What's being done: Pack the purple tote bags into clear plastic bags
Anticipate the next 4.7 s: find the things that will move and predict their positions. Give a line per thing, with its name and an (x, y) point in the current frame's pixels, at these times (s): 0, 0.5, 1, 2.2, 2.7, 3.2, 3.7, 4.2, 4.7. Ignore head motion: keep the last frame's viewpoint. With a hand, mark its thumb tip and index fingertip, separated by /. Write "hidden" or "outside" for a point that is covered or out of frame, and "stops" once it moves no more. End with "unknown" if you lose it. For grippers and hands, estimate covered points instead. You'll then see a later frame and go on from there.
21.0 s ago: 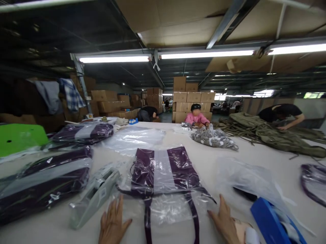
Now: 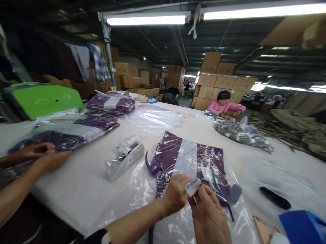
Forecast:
white barcode sticker: (193, 187) (189, 183) (183, 181) (175, 146) (174, 147) (175, 147) (175, 146) (175, 145) hidden
left hand: (190, 188)/(188, 186) (190, 184)/(186, 184) (183, 179)/(180, 182) (175, 141)/(175, 141) (173, 143)/(174, 144) (172, 144)/(173, 145) (172, 147)/(177, 145) (171, 152)/(173, 146) (146, 180)/(145, 171)
right hand: (200, 189)/(198, 188) (199, 187)/(198, 188) (190, 185)/(188, 184) (173, 150)/(178, 141) (173, 150)/(178, 141) (176, 148)/(176, 144) (176, 148)/(175, 146) (182, 155)/(181, 151) (228, 240)/(228, 224)

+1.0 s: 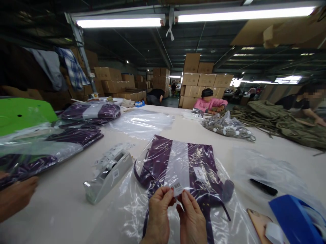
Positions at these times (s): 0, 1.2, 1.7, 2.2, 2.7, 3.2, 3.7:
white barcode sticker: (177, 187) (167, 149) (166, 151) (167, 150) (167, 149) (166, 148) hidden
left hand: (174, 189)/(172, 192) (166, 144)/(165, 145) (164, 147)/(165, 148) (163, 147)/(164, 149) (164, 151)/(168, 149) (162, 157)/(165, 150) (136, 195)/(135, 183)
right hand: (183, 193)/(182, 192) (164, 154)/(169, 144) (165, 154)/(169, 143) (167, 152)/(167, 148) (168, 152)/(167, 149) (174, 158)/(173, 154) outside/(226, 227)

